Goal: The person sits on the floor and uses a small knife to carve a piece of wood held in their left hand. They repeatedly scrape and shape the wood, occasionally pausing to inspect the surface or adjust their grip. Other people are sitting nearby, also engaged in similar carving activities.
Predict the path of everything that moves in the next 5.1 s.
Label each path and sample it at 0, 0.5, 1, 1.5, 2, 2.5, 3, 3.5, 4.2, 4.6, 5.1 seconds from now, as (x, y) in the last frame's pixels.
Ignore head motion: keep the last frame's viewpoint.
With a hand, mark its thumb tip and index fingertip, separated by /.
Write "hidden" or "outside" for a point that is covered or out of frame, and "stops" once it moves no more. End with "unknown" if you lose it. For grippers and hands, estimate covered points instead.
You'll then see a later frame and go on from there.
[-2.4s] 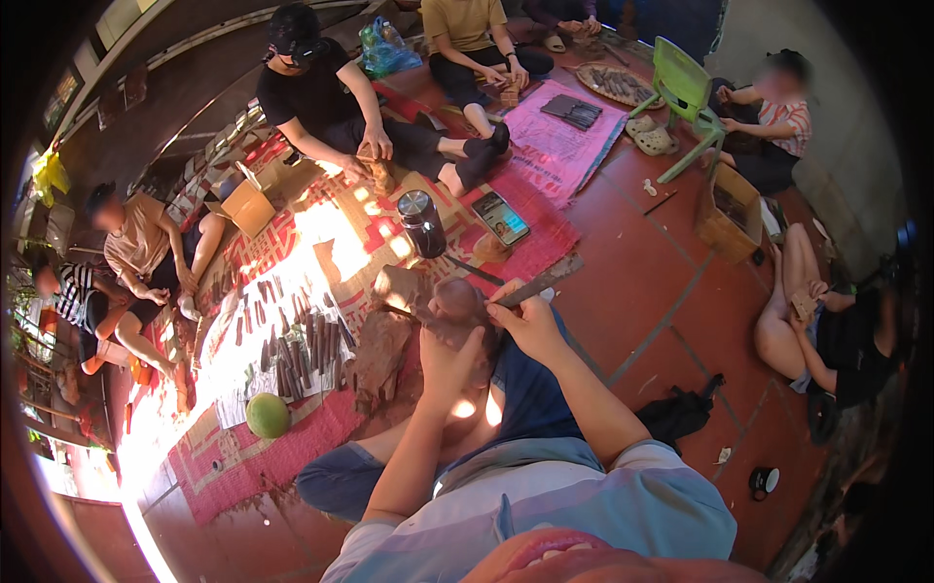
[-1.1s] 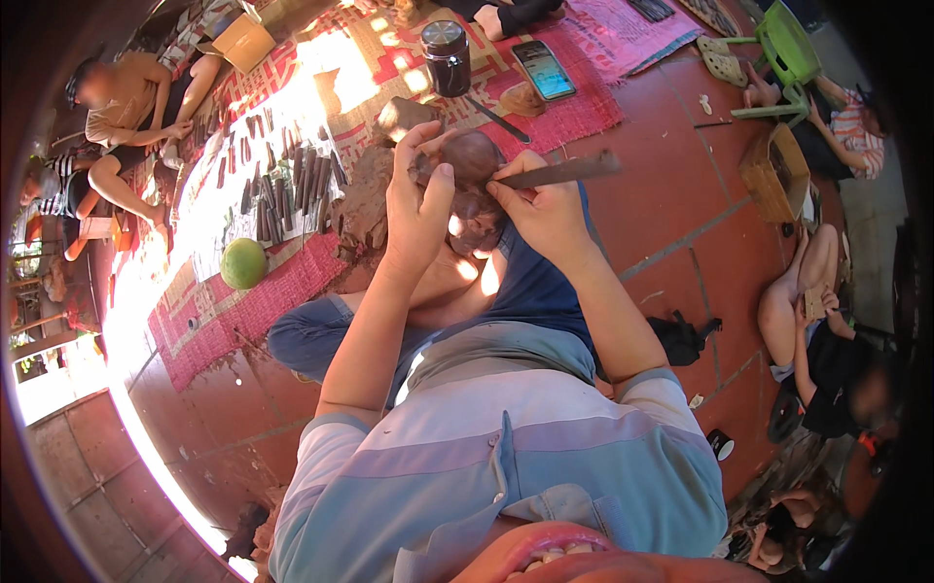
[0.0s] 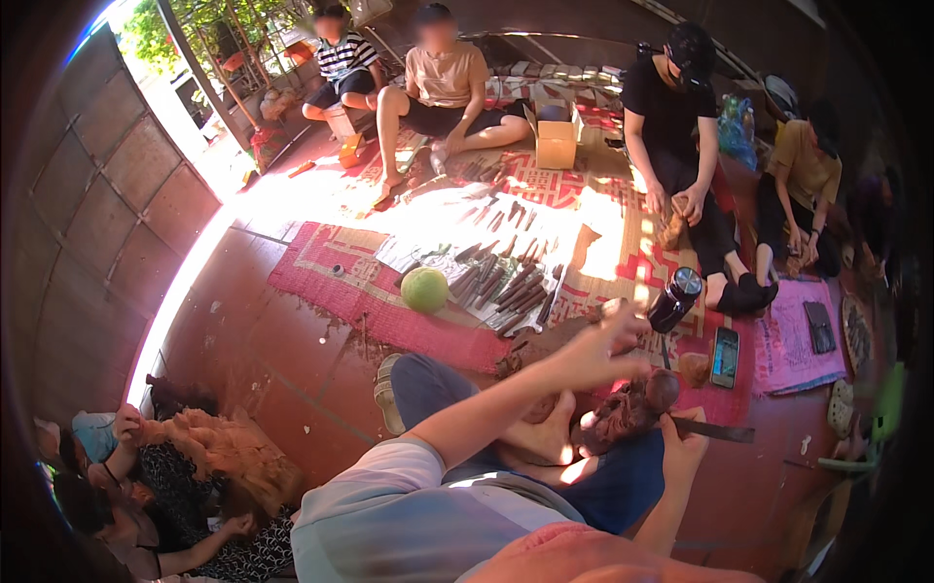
left hand: (636, 363)/(631, 294) (665, 347)/(674, 307) (657, 381)/(675, 356) (647, 388)/(674, 367) (651, 387)/(676, 372) (644, 383)/(670, 370) (644, 378)/(667, 365) (644, 377)/(666, 366) (646, 382)/(668, 369) (648, 383)/(670, 367) (643, 392)/(660, 360)

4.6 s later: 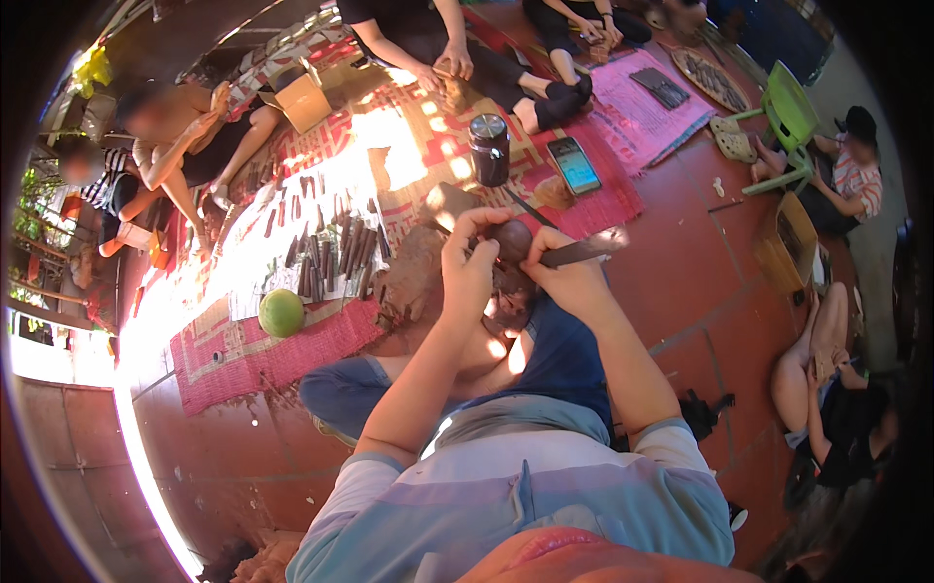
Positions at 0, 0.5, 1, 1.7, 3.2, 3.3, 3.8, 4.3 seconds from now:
flat metal carving knife: (578, 251) (601, 229) (547, 234) (592, 228) (605, 220) (567, 252) (592, 239) (603, 226)
left hand: (492, 248)/(501, 217) (493, 259)/(485, 219) (477, 252)/(472, 214) (490, 257)/(484, 224) stops
right hand: (530, 261)/(543, 259) (535, 261)/(543, 256) (516, 264)/(523, 262) (532, 257)/(543, 254) (547, 251)/(559, 244) (536, 257)/(545, 254) (532, 258)/(554, 256) (533, 254)/(553, 252)

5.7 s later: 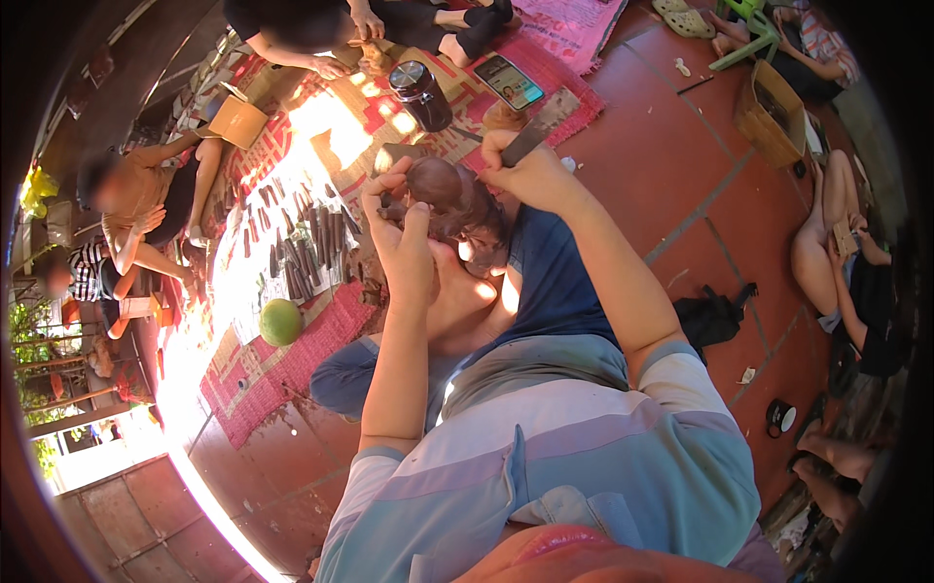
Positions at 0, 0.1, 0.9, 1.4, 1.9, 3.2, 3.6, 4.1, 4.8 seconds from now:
flat metal carving knife: (531, 136) (524, 155) (611, 229) (490, 314) (424, 322) (436, 326) (428, 325) (432, 329) (432, 335)
left hand: (423, 210)/(402, 179) (422, 210)/(402, 179) (449, 304)/(443, 286) (509, 321)/(508, 294) (418, 317)/(430, 315) (430, 323)/(442, 322) (430, 326)/(440, 324) stops
right hand: (475, 191)/(491, 183) (475, 194)/(490, 186) (570, 246)/(574, 243) (507, 329)/(500, 321) (542, 127)/(543, 115) (526, 74)/(521, 79) (537, 75)/(529, 81) (529, 84)/(522, 81) (528, 85)/(522, 89)

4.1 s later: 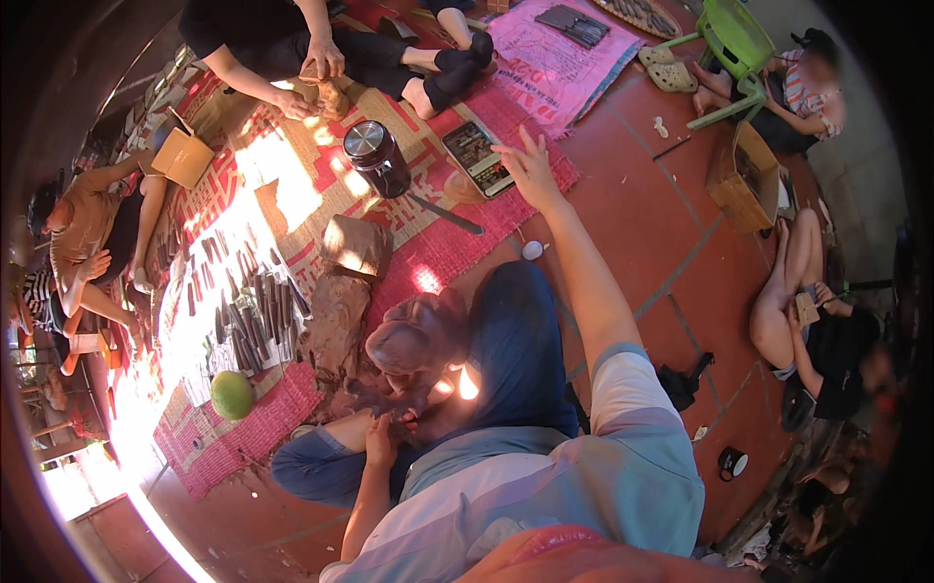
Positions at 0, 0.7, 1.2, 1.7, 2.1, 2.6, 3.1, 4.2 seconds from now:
flat metal carving knife: (388, 412) (388, 418) (386, 416) (386, 416) (386, 415) (380, 404) (411, 415) (574, 324)
left hand: (385, 413)/(400, 411) (383, 412)/(397, 412) (385, 413)/(394, 407) (383, 412)/(401, 415) (384, 410)/(396, 407) (376, 399)/(387, 392) (421, 428)/(419, 423) (400, 377)/(371, 324)
right hand: (504, 157)/(495, 149) (502, 157)/(493, 157) (507, 160)/(499, 164) (502, 160)/(494, 160) (521, 163)/(513, 155) (521, 300)/(518, 290) (456, 421)/(438, 406) (512, 327)/(508, 311)

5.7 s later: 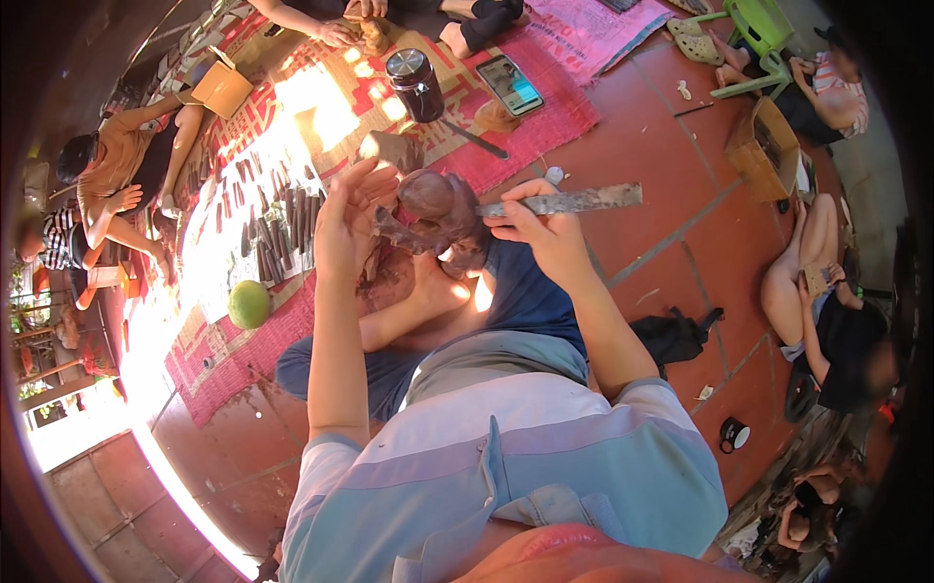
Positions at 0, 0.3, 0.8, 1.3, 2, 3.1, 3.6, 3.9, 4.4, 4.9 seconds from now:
flat metal carving knife: (566, 203) (514, 203) (515, 192) (517, 214) (563, 160) (546, 80) (527, 80) (519, 84) (582, 95) (586, 204)
left hand: (367, 188)/(380, 160) (407, 215)/(410, 174) (408, 214)/(419, 174) (404, 214)/(414, 175) (405, 213)/(417, 178) (401, 222)/(411, 187) stops
right hand: (506, 206)/(505, 201) (463, 218)/(469, 211) (474, 205)/(480, 202) (471, 212)/(477, 206) (494, 183)/(502, 181) (552, 83)/(538, 73) (535, 84)/(523, 76) (534, 87)/(519, 78) (570, 96)/(557, 82) (547, 198)/(542, 196)

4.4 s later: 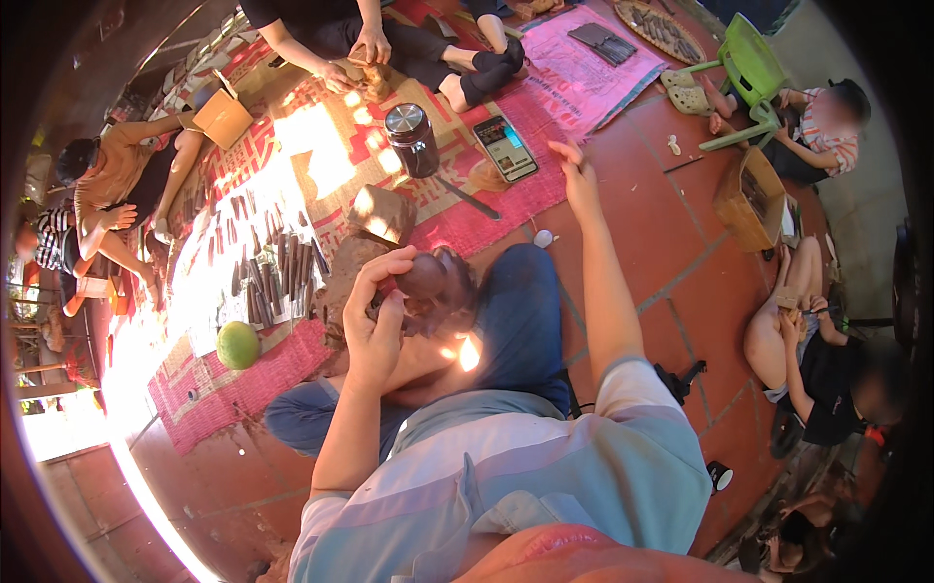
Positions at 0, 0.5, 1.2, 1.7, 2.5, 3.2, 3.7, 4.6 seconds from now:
flat metal carving knife: (575, 160) (573, 276) (536, 300) (507, 282) (524, 270) (515, 268) (524, 247) (513, 261)
left hand: (394, 298)/(405, 267) (396, 294)/(408, 263) (392, 285)/(392, 249) (391, 287)/(395, 251) (394, 289)/(399, 260) stops
right hand: (563, 162)/(552, 147) (536, 269)/(531, 266) (473, 294)/(478, 287) (459, 292)/(463, 285) (462, 289)/(479, 283) stops

